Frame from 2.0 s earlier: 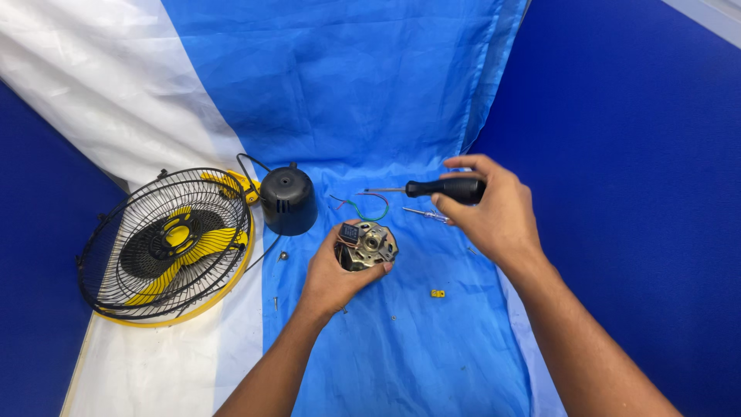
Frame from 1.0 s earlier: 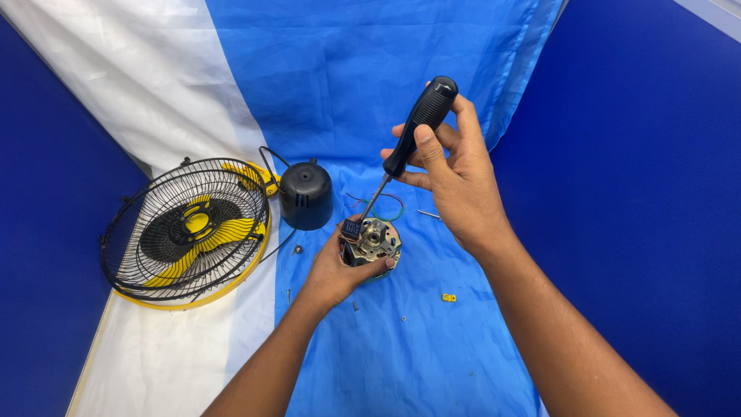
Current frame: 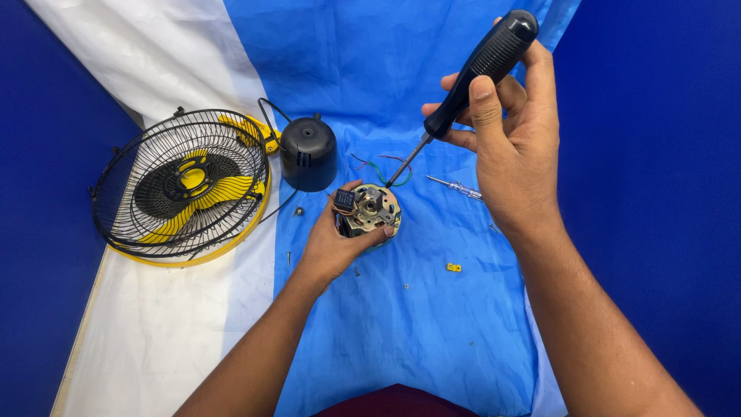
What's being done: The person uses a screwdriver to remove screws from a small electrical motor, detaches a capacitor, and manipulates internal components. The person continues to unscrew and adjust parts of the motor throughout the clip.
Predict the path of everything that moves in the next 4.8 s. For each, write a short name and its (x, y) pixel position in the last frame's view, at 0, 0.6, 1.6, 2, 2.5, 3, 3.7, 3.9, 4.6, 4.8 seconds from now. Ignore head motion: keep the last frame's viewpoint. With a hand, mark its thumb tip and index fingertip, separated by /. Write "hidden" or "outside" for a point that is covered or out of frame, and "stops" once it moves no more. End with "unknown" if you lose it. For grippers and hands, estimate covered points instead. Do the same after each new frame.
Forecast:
black-handled screwdriver: (460, 98) (439, 115) (406, 131) stops
left hand: (391, 233)/(359, 186) (393, 231)/(363, 185) (399, 237)/(370, 190) stops
right hand: (477, 79)/(497, 35) (448, 92)/(467, 46) (416, 111)/(433, 67) (412, 110)/(426, 69) (411, 110)/(426, 72) (407, 112)/(423, 73) (409, 114)/(423, 73) (408, 111)/(422, 70) (408, 114)/(423, 71) (410, 111)/(429, 66)

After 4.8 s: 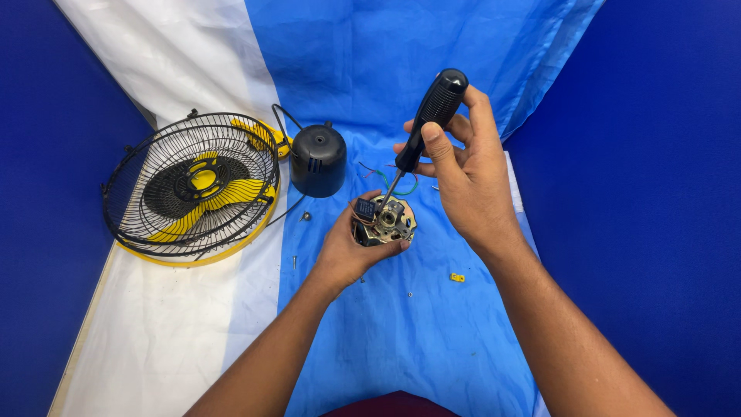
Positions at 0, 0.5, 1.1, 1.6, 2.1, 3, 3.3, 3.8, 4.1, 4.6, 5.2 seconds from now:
black-handled screwdriver: (417, 141) (414, 146) (431, 130) (412, 139) (408, 141) (404, 150) (408, 162) (418, 162) (435, 135) (437, 154) (421, 160)
left hand: (407, 246)/(382, 196) (407, 245)/(382, 197) (407, 251)/(383, 196) (406, 253)/(382, 198) (406, 255)/(381, 201) (402, 259)/(381, 202) (400, 266)/(386, 208) (398, 259)/(380, 202) (401, 246)/(373, 195) (405, 247)/(380, 193) (367, 214)/(359, 187)
right hand: (428, 125)/(446, 83) (423, 130)/(441, 88) (442, 114)/(466, 76) (421, 124)/(440, 87) (413, 127)/(432, 89) (411, 142)/(406, 108) (401, 150)/(400, 128) (418, 152)/(435, 136) (437, 124)/(467, 72) (432, 136)/(449, 92) (425, 147)/(439, 112)

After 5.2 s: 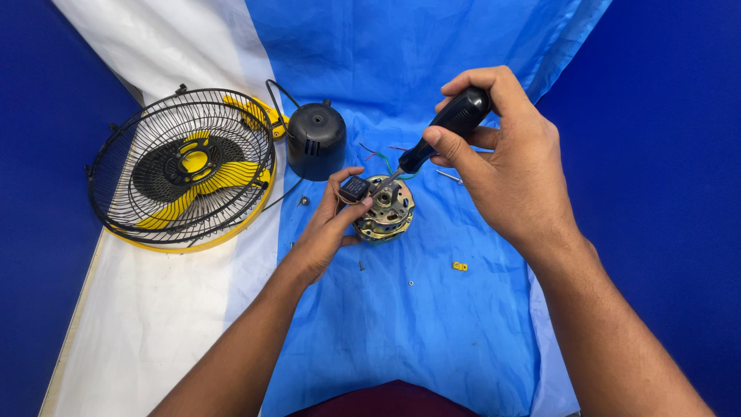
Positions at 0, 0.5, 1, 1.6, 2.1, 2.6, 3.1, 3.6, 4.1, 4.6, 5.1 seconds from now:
black-handled screwdriver: (427, 145) (424, 144) (421, 147) (423, 139) (411, 140) (399, 154) (427, 158) (432, 168) (441, 182) (452, 183) (463, 185)
metal fan motor with black capacitor: (382, 208) (381, 205) (380, 207) (381, 206) (383, 207) (390, 218) (386, 214) (384, 210) (387, 210) (395, 210) (397, 214)
left hand: (367, 200)/(359, 171) (366, 201)/(352, 180) (350, 203)/(353, 177) (352, 201)/(356, 178) (357, 201)/(359, 179) (400, 247)/(368, 184) (399, 236)/(379, 184) (401, 229)/(383, 183) (402, 232)/(384, 184) (413, 238)/(384, 182) (416, 244)/(391, 185)
right hand: (433, 130)/(450, 90) (433, 130)/(450, 90) (429, 131)/(445, 95) (425, 122)/(442, 78) (407, 128)/(415, 77) (391, 158)/(390, 121) (427, 164)/(450, 132) (445, 181)/(429, 145) (443, 184)/(483, 170) (486, 200)/(447, 184) (469, 203)/(477, 164)

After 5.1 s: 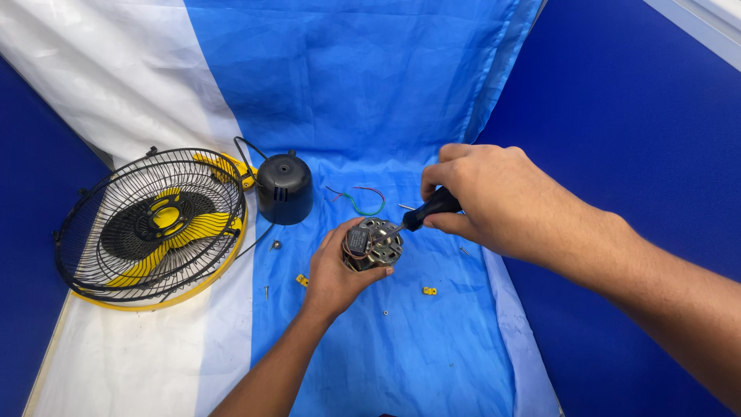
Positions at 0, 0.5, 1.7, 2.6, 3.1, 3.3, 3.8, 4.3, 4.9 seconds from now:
black-handled screwdriver: (423, 213) (430, 222) (423, 219) (421, 230) (423, 231) (421, 223) (415, 228) (411, 224) (412, 221)
right hand: (430, 228)/(432, 194) (433, 226)/(467, 221) (427, 237)/(419, 206) (432, 235)/(479, 240) (431, 238)/(484, 249) (423, 240)/(427, 213) (417, 238)/(465, 239) (410, 254)/(441, 209) (410, 244)/(454, 229)

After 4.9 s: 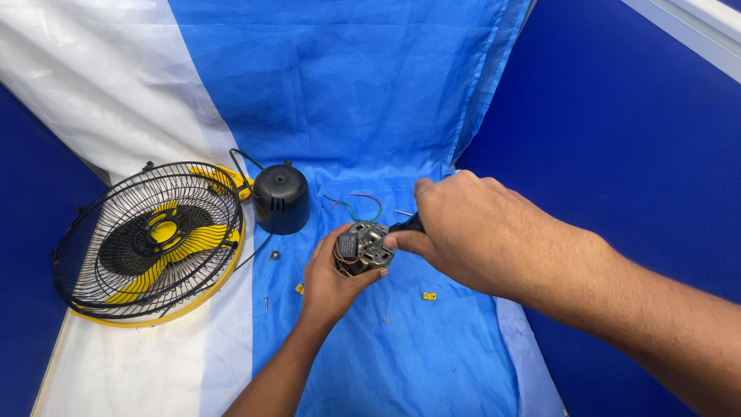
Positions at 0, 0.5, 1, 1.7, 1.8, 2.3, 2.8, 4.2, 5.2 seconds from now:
right hand: (407, 250)/(450, 234) (401, 250)/(453, 235) (398, 244)/(442, 227) (404, 244)/(421, 222) (417, 245)/(403, 223) (410, 243)/(402, 218) (399, 242)/(413, 213) (406, 242)/(459, 244) (403, 261)/(428, 211)

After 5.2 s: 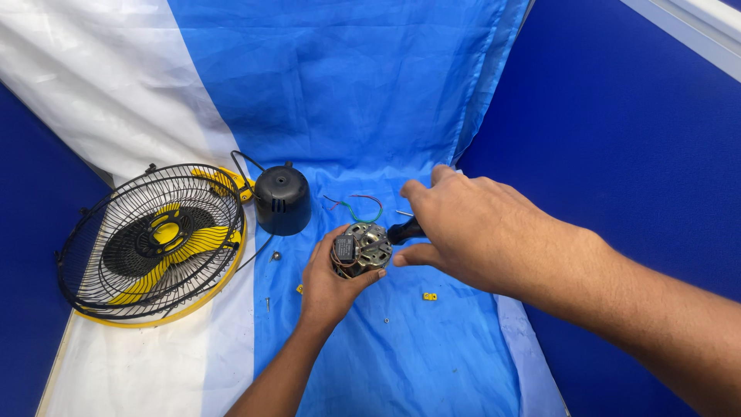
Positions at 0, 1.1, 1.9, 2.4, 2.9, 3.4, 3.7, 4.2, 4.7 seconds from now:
black-handled screwdriver: (408, 231) (413, 238) (405, 234) (411, 237) (427, 240) (424, 261) (360, 307) stops
right hand: (403, 262)/(427, 213) (406, 259)/(399, 205) (397, 256)/(375, 206) (428, 252)/(405, 231) (436, 253)/(434, 229) (425, 272)/(436, 259) (407, 252)/(406, 236) (358, 257)/(354, 233) (353, 255)/(354, 240)

